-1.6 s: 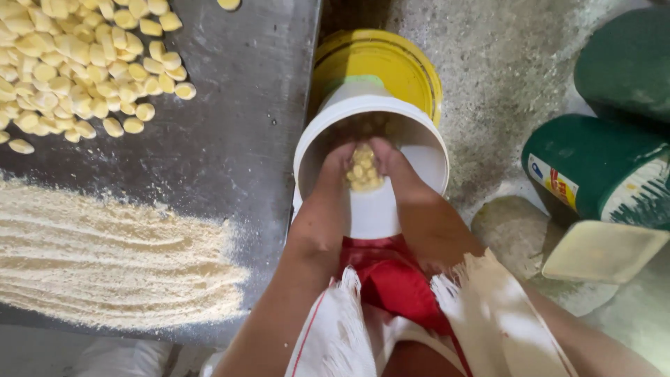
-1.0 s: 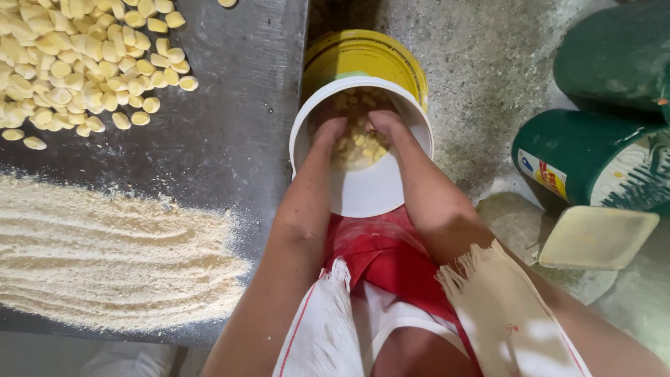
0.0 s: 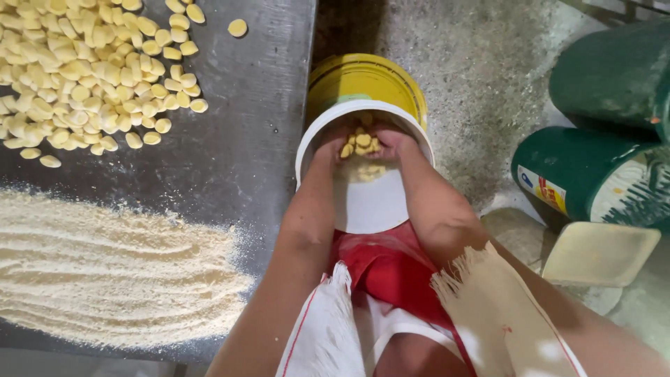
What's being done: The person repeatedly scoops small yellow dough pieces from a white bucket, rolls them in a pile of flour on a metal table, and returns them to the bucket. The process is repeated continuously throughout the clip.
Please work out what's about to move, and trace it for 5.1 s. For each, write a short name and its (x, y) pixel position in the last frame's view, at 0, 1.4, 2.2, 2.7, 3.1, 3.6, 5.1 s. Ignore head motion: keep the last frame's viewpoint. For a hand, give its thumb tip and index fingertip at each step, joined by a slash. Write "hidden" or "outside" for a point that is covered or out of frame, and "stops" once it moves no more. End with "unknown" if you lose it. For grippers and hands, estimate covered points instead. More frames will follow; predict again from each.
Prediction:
handful of yellow dough pieces: (360, 142) (336, 194) (363, 169) (336, 194) (350, 181) (349, 161) (196, 227)
left hand: (358, 130)/(350, 126) (339, 174)/(347, 166) (380, 186)/(363, 144) (349, 214)/(340, 172) (362, 199)/(353, 160) (364, 168)/(351, 138) (175, 251)/(151, 207)
right hand: (363, 128)/(356, 132) (344, 165)/(319, 177) (369, 141)/(346, 149) (341, 168)/(318, 174) (356, 156)/(329, 160) (348, 127)/(326, 142) (173, 191)/(168, 200)

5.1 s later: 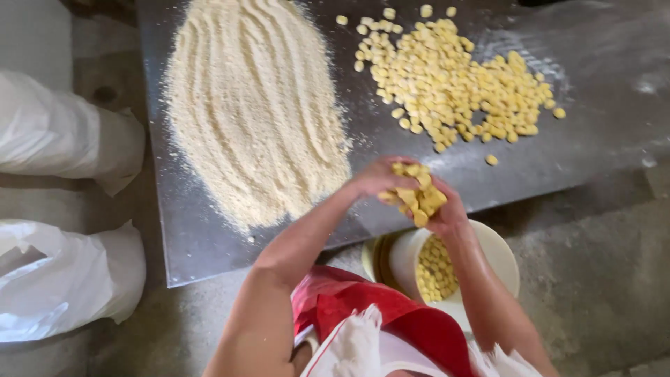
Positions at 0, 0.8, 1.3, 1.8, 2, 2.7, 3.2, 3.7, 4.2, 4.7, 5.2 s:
handful of yellow dough pieces: (415, 193) (248, 42) (266, 74) stops
handful of yellow dough pieces: hidden hidden hidden hidden hidden (376, 305) (407, 291) (435, 292) (461, 306) (463, 307) (350, 156)
left hand: (417, 186)/(418, 167) (243, 22)/(235, 13) (242, 47)/(241, 33) (421, 232)/(430, 222) (446, 296)/(455, 288) (409, 285)/(402, 281) (428, 277)/(425, 286) (456, 286)/(453, 286) (468, 305)/(469, 295) (472, 306)/(472, 290) (349, 160)/(343, 144)
right hand: (434, 178)/(413, 173) (264, 19)/(273, 20) (286, 29)/(285, 28) (434, 272)/(427, 268) (453, 300)/(451, 299) (387, 284)/(379, 289) (431, 283)/(416, 273) (457, 279)/(440, 269) (479, 296)/(462, 285) (479, 290)/(460, 281) (362, 145)/(356, 142)

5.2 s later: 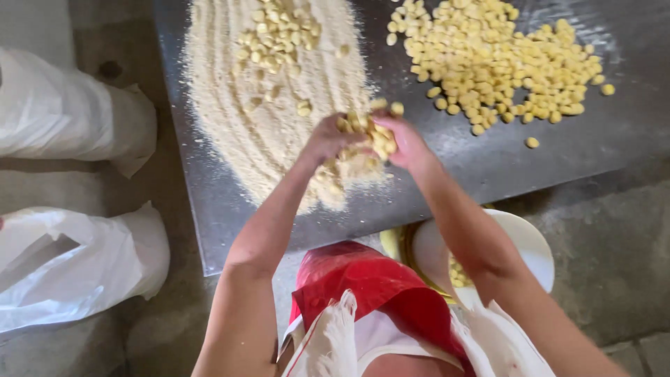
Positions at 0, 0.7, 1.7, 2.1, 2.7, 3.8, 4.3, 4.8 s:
handful of yellow dough pieces: (366, 136) (268, 112) (268, 112) (268, 112) (268, 112) (268, 112) (268, 112) hidden
handful of yellow dough pieces: hidden hidden (397, 281) (387, 296) (449, 263) (470, 278) (380, 165) (285, 84)
left hand: (365, 140)/(357, 121) (314, 80)/(315, 71) (422, 264)/(418, 257) (405, 291)/(399, 287) (455, 271)/(455, 264) (472, 287)/(481, 268) (376, 164)/(375, 144) (262, 77)/(259, 61)
right hand: (378, 120)/(370, 117) (389, 108)/(388, 105) (414, 267)/(416, 267) (403, 274)/(393, 281) (468, 255)/(454, 247) (488, 269)/(471, 258) (386, 149)/(371, 143) (303, 66)/(300, 48)

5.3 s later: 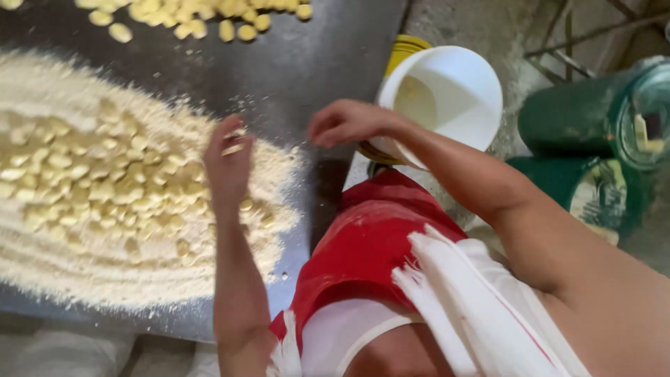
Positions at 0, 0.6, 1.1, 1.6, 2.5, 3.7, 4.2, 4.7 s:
small bunch of yellow dough pieces: hidden (388, 164) (394, 178) (409, 165) (409, 153) (438, 128) (324, 51) hidden
left hand: (251, 137)/(237, 118) (386, 121)/(382, 114) (382, 171)/(378, 167) (375, 156)/(374, 149) (390, 136)/(389, 129) (403, 121)/(406, 121) (247, 78)/(252, 64) (3, 102)/outside
right hand: (319, 138)/(311, 132) (385, 134)/(388, 123) (386, 181)/(385, 179) (408, 166)/(398, 164) (392, 152)/(394, 152) (437, 133)/(430, 131) (320, 26)/(308, 28) (84, 10)/(82, 10)

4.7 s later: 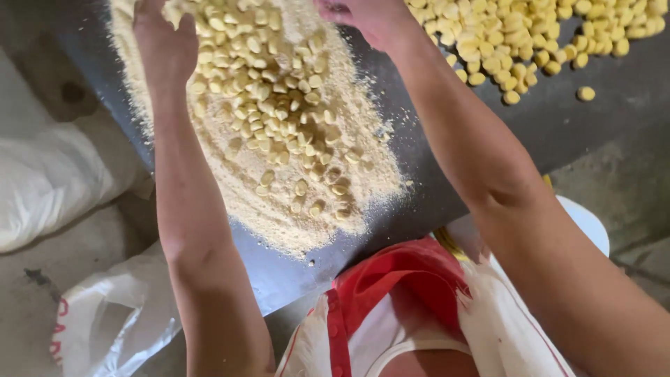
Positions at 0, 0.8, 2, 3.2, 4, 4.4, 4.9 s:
single yellow dough piece: hidden (522, 245) (444, 189) hidden hidden hidden hidden
handful of yellow dough pieces: hidden hidden (474, 37) (487, 78) (595, 263) (601, 277) (653, 298)
left hand: (190, 12)/outside (522, 236)/(535, 224) (416, 123)/(416, 102) (438, 91)/(442, 48) (520, 235)/(519, 212) (529, 242)/(528, 230) (408, 143)/(419, 123)
right hand: outside (456, 204)/(455, 201) (444, 195)/(437, 189) (484, 72)/(455, 66) (531, 230)/(528, 219) (517, 236)/(520, 221) (450, 190)/(455, 170)

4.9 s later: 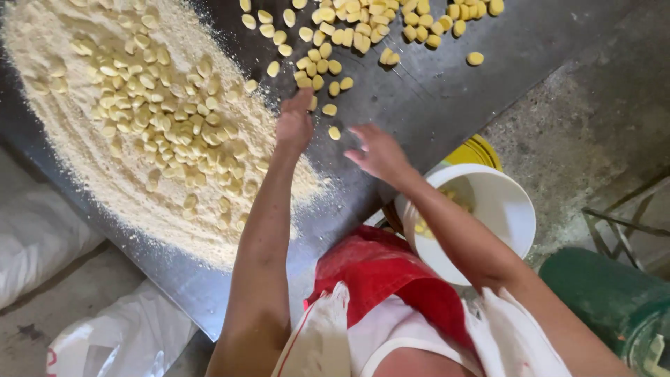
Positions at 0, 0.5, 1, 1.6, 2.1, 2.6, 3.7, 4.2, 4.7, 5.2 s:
small bunch of yellow dough pieces: hidden (281, 100) (260, 3) (319, 91) (380, 119) (480, 199) hidden hidden hidden hidden
small bunch of yellow dough pieces: hidden (363, 92) (340, 68) (385, 81) (408, 124) (484, 234) hidden hidden hidden hidden
handful of yellow dough pieces: hidden hidden hidden hidden hidden hidden (331, 37) (316, 36) (296, 59) (361, 97)
left hand: (307, 114)/(310, 91) (280, 102)/(286, 78) (266, 12)/outside (338, 95)/(337, 80) (384, 118)/(383, 108) (479, 198)/(485, 186) (325, 47)/(325, 25) (302, 51)/(301, 32) (253, 28)/(246, 6) (367, 115)/(362, 70)
right hand: (355, 154)/(357, 132) (359, 93)/(360, 85) (334, 67)/(343, 59) (368, 75)/(377, 66) (396, 133)/(405, 109) (483, 235)/(487, 223) (346, 36)/(354, 38) (330, 38)/(335, 23) (364, 61)/(357, 58) (384, 81)/(359, 81)

